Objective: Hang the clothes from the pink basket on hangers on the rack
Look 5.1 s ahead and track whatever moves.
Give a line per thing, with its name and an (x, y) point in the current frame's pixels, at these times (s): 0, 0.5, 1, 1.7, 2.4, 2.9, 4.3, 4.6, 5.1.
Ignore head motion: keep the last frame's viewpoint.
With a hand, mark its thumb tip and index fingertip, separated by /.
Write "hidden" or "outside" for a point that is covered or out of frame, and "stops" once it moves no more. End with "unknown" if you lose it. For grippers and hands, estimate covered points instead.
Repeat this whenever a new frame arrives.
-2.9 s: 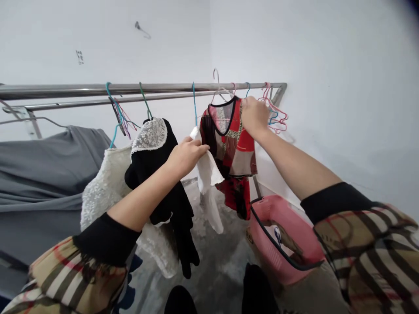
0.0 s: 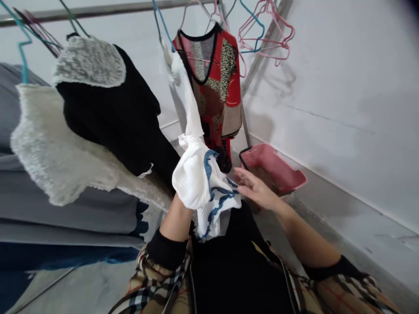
white top with blue trim: (226, 180) (198, 192) (241, 187) (247, 178) (257, 179) (242, 172) (188, 207) (188, 208) (198, 203)
right hand: (236, 186)/(232, 169) (222, 185)/(221, 183) (246, 153)/(246, 151) (263, 141)/(260, 137) (267, 137)/(264, 134) (289, 135)/(285, 128) (257, 59)/(268, 50) (270, 56)/(289, 33) (237, 62)/(238, 62)

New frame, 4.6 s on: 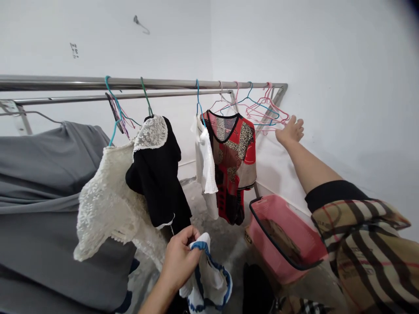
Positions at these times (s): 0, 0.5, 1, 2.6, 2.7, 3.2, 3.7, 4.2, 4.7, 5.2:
white top with blue trim: (209, 277) (220, 271) (220, 276) (219, 247) (223, 244) (238, 254) (228, 228) (235, 235) (233, 241) (235, 258)
pink hanger: (237, 105) (237, 105) (239, 106) (301, 268) (294, 274) (269, 267) (282, 252) (292, 262) (285, 259) (266, 249)
left hand: (201, 241)/(197, 248) (207, 241)/(204, 249) (208, 238)/(209, 246) (217, 220)/(214, 220) (218, 217)/(216, 218) (239, 230)/(241, 228) (217, 212)/(209, 198) (218, 193)/(215, 192) (225, 204)/(220, 204) (236, 243)/(227, 234)
right hand: (277, 131)/(289, 119) (252, 133)/(252, 132) (254, 123)/(251, 123) (312, 275)/(295, 267) (310, 286)/(297, 286) (268, 268)/(261, 276) (284, 250)/(273, 252) (295, 261)/(287, 268) (287, 262)/(278, 270) (262, 248)/(255, 254)

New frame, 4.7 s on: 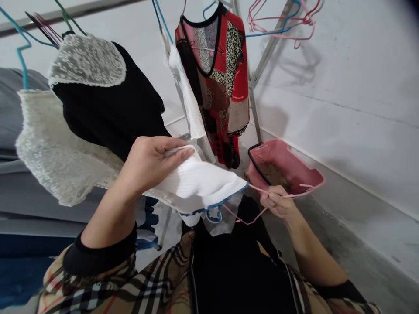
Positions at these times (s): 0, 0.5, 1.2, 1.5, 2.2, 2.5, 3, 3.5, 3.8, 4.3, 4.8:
white top with blue trim: (203, 185) (213, 197) (203, 197) (204, 200) (212, 198) (213, 202) (216, 198) (227, 200) (228, 200) (275, 206) (323, 142)
pink hanger: (263, 194) (246, 188) (232, 166) (229, 169) (192, 180) (199, 179) (190, 179) (199, 176) (214, 184) (271, 151) (293, 57)
left hand: (192, 151)/(190, 151) (214, 185)/(207, 179) (199, 174)/(201, 166) (191, 178)/(196, 169) (170, 191)/(174, 185) (178, 193)/(181, 187) (172, 189)/(178, 187) (176, 187)/(181, 178) (180, 190)/(187, 182) (192, 177)/(187, 161) (203, 194)/(206, 186)
right hand: (265, 196)/(257, 201) (242, 187)/(237, 191) (252, 190)/(252, 185) (238, 188)/(237, 184) (265, 169)/(264, 166) (257, 183)/(251, 179) (261, 180)/(257, 178) (281, 176)/(277, 180) (282, 181)/(275, 179) unknown

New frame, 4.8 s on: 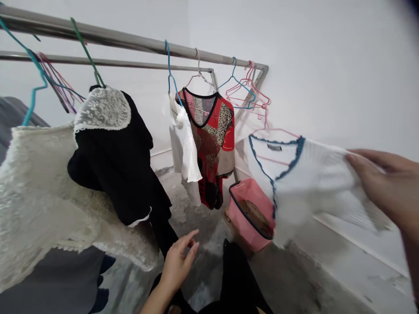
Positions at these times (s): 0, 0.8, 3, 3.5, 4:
white top with blue trim: (298, 188) (243, 122) (240, 133) stops
pink hanger: (267, 130) (221, 83) hidden hidden hidden
khaki garment: (257, 216) (257, 216) (219, 229) (202, 249) (205, 263)
right hand: (345, 151)/(340, 146) (249, 99)/(247, 97) (217, 253)/(213, 260) (231, 249)/(223, 238) (228, 217)/(227, 218)

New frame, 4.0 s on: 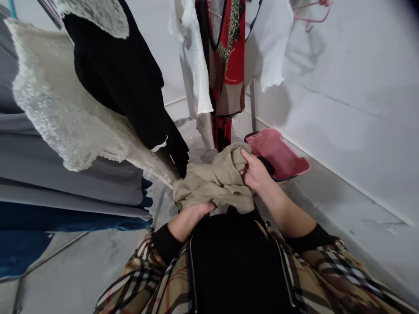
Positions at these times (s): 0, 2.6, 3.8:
khaki garment: (215, 183) (241, 179) (243, 180)
left hand: (215, 172)/(225, 177) (214, 169)/(213, 172) (229, 194)/(227, 174)
right hand: (238, 149)/(237, 152) (258, 155)/(249, 158) (255, 138)/(258, 139)

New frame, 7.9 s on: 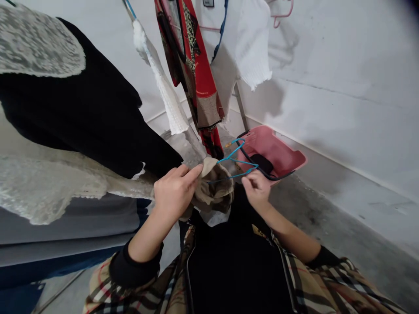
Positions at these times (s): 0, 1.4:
blue hanger: (232, 160) (193, 161)
left hand: (193, 174)/(202, 167) (177, 179)/(176, 175)
right hand: (239, 177)/(241, 178) (255, 184)/(250, 177)

